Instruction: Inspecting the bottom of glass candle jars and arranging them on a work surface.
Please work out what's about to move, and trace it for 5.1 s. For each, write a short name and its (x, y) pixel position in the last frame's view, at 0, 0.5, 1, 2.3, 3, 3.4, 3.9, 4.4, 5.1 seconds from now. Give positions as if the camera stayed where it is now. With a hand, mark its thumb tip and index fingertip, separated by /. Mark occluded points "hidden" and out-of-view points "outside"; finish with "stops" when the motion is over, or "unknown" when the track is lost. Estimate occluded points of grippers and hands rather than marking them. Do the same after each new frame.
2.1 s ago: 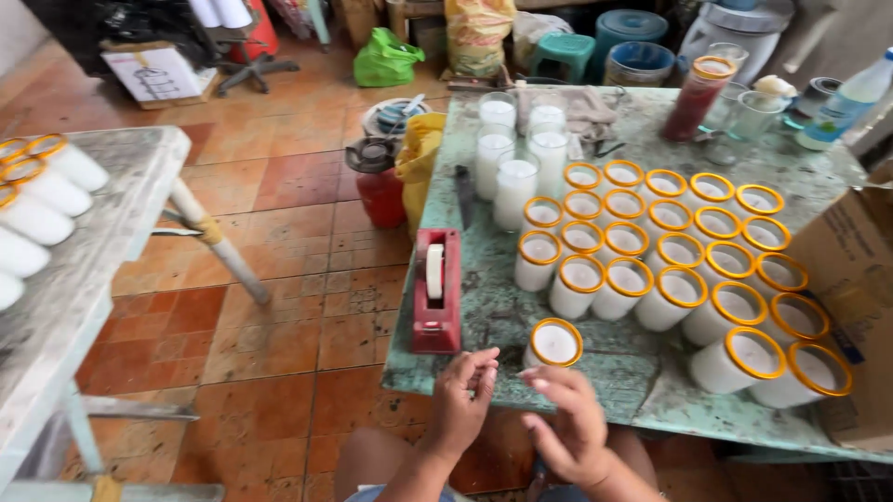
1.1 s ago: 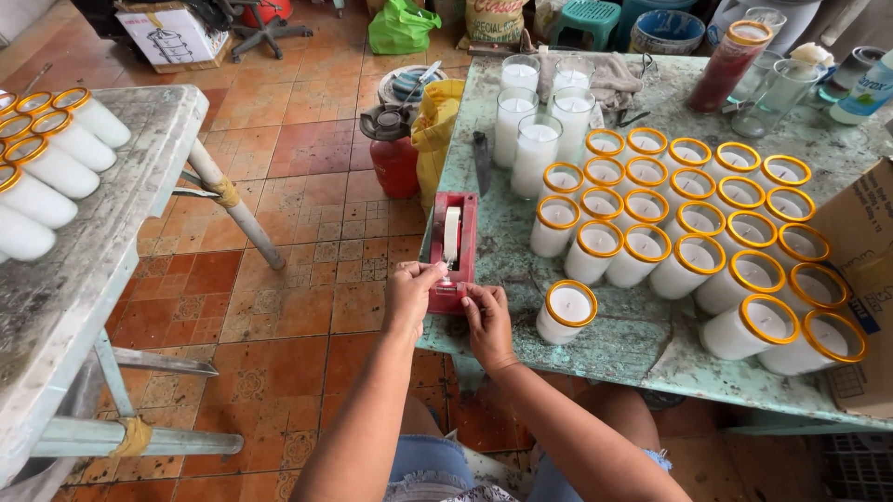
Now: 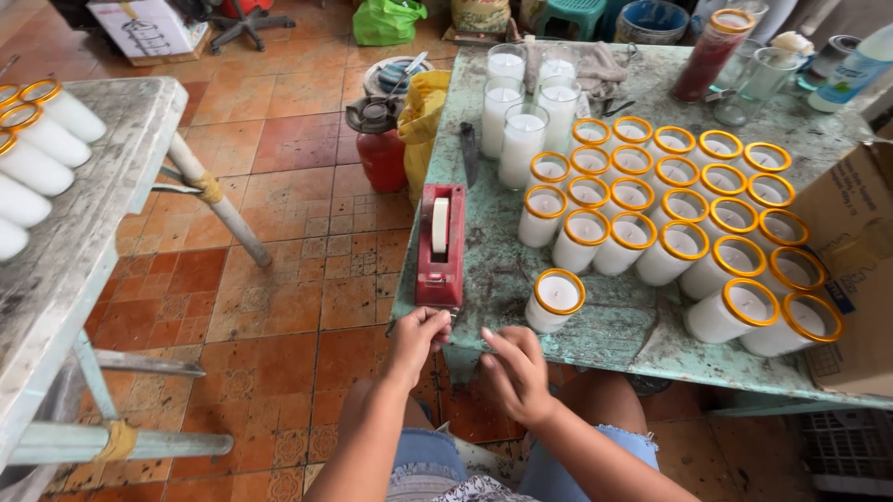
left hand: (447, 314)/(447, 328) (534, 330)/(520, 328) (543, 321)/(527, 320) (535, 319)/(524, 316) (542, 308)/(511, 303) (582, 335)/(536, 257) (568, 330)/(518, 249) (541, 321)/(517, 244) (584, 324)/(534, 259)
right hand: (489, 359)/(487, 332) (542, 333)/(539, 289) (540, 335)/(538, 288) (535, 331)/(547, 280) (541, 327)/(563, 262) (534, 324)/(594, 272) (528, 329)/(574, 267) (530, 334)/(564, 263) (531, 323)/(578, 275)

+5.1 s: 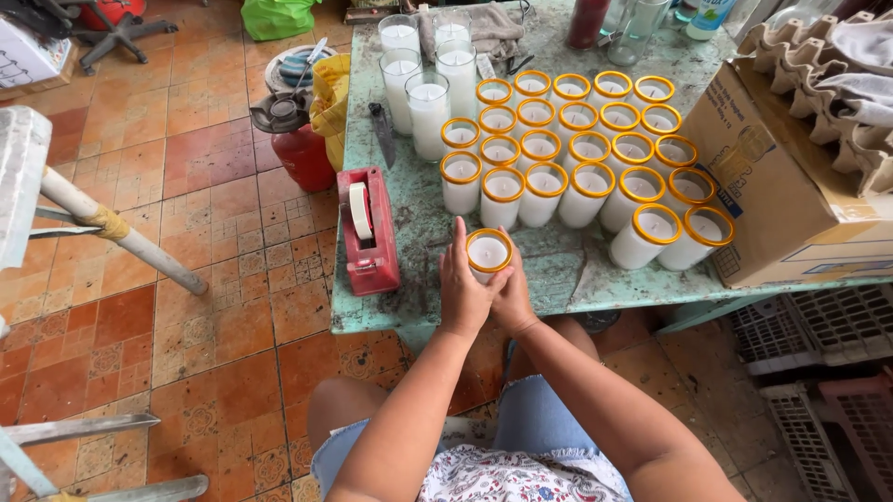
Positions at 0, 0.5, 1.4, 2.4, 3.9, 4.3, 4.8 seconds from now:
white candle jar with gold rim: (488, 255) (485, 256) (481, 253) (468, 256) stops
left hand: (515, 272)/(455, 219) (493, 284)/(446, 249) (489, 279)/(443, 222) (365, 243)/(366, 253) (403, 303)/(399, 307) (452, 284)/(436, 284) (465, 274)/(448, 276)
right hand: (467, 283)/(501, 227) (471, 289)/(507, 229) (474, 284)/(502, 236) (377, 275)/(380, 256) (461, 284)/(457, 244) (467, 283)/(449, 247) (463, 295)/(451, 246)

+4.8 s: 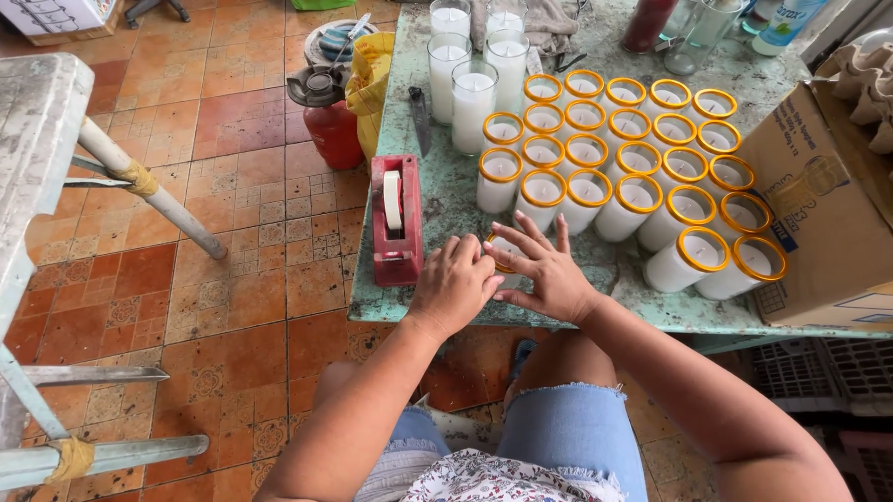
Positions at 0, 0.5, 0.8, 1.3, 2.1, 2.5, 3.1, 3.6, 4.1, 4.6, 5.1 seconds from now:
left hand: (496, 279)/(479, 280) (497, 276)/(480, 277) (497, 274)/(480, 276) (479, 276)/(470, 271) (490, 262)/(476, 259) (520, 279)/(472, 209) (540, 280)/(481, 206) (515, 289)/(478, 206) (519, 285)/(484, 210) (507, 288)/(466, 226) (506, 302)/(492, 265)
right hand: (492, 301)/(485, 249) (505, 287)/(485, 248) (513, 278)/(486, 250) (499, 281)/(486, 251) (494, 285)/(488, 255) (494, 282)/(553, 215) (481, 286)/(519, 224) (495, 296)/(508, 231) (495, 299)/(506, 233) (502, 301)/(503, 237) (497, 302)/(498, 244)

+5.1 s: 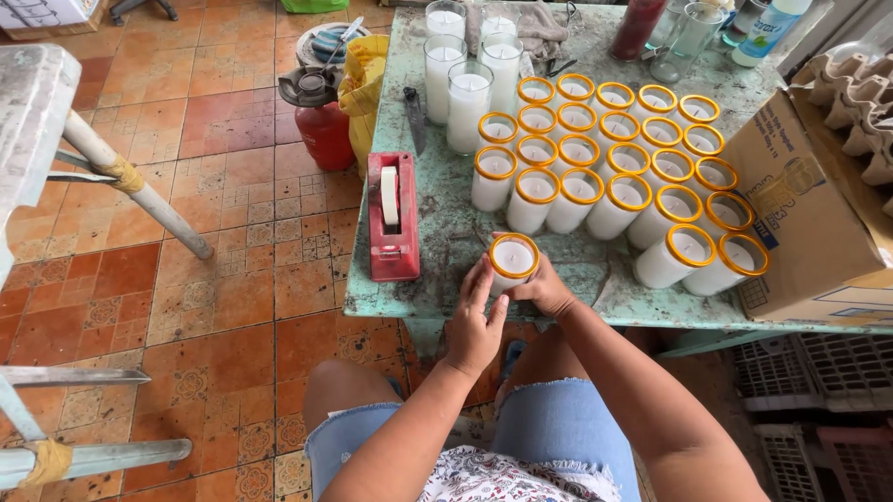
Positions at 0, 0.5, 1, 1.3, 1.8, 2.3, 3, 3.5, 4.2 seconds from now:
white candle jar with gold rim: (512, 262) (510, 263) (507, 257) (509, 261) (510, 263) (502, 267) (517, 267) (619, 238) (617, 240)
left hand: (503, 295)/(490, 257) (486, 292)/(485, 249) (528, 275)/(477, 220) (519, 289)/(463, 216) (492, 278)/(467, 212) (500, 305)/(472, 237) (501, 308)/(475, 243) (500, 305)/(480, 245) (502, 305)/(485, 249)
right hand: (494, 294)/(495, 238) (490, 296)/(495, 241) (483, 278)/(514, 237) (481, 290)/(510, 241) (486, 299)/(504, 237) (506, 295)/(496, 228) (511, 289)/(514, 227) (603, 257)/(621, 212) (598, 259)/(623, 209)

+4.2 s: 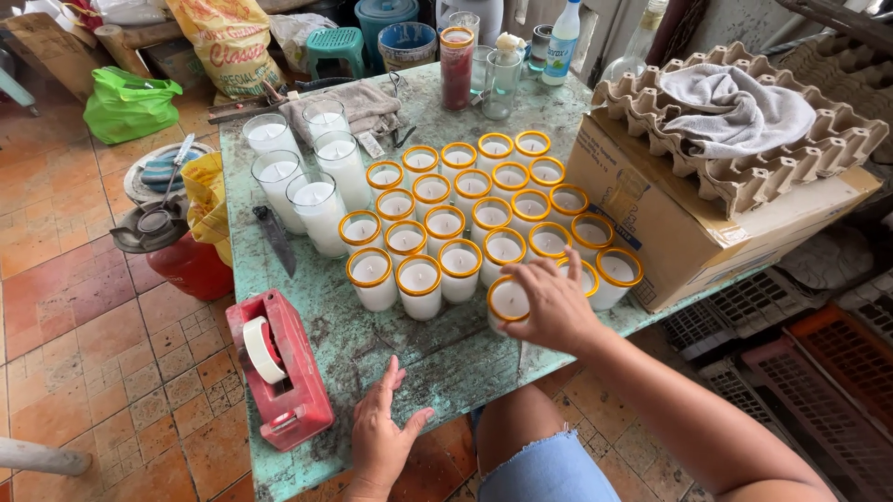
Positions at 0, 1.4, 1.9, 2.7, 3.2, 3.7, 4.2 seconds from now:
white candle jar with gold rim: (509, 304) (442, 349) (398, 375) (388, 421) (516, 292) (566, 137) (552, 162)
white candle jar with gold rim: (546, 176) (550, 157) (512, 229) (409, 356) stops
left hand: (431, 410)/(391, 360) (462, 372)/(409, 324) (430, 397)/(387, 370) (421, 453)/(375, 420) (445, 421)/(352, 384) (387, 418)/(342, 397) (390, 419)/(353, 394)
right hand: (500, 329)/(502, 274) (537, 176)/(554, 110) (529, 257)/(510, 160) (449, 392)/(369, 325) (538, 321)/(517, 245) (553, 158)/(575, 97) (536, 180)/(558, 124)

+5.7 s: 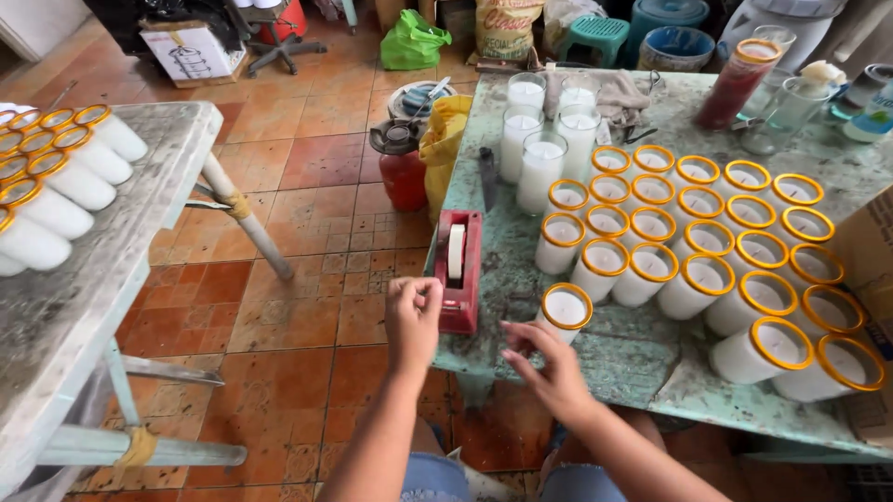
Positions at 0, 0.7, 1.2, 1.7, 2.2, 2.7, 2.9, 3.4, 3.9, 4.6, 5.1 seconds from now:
left hand: (437, 285)/(436, 291) (449, 288)/(446, 303) (452, 325)/(450, 334) (500, 345)/(490, 348) (552, 338)/(534, 334) (552, 332)/(533, 331) (553, 332)/(534, 330) (564, 332)/(536, 323) (543, 331)/(532, 329) (550, 322)/(528, 292) (592, 343)/(533, 270)
right hand: (504, 353)/(502, 328) (465, 317)/(469, 301) (468, 319)/(468, 300) (558, 338)/(555, 288) (554, 344)/(544, 301) (558, 338)/(543, 302) (567, 334)/(542, 301) (547, 340)/(543, 301) (552, 337)/(548, 306) (555, 337)/(587, 271) (539, 335)/(590, 285)

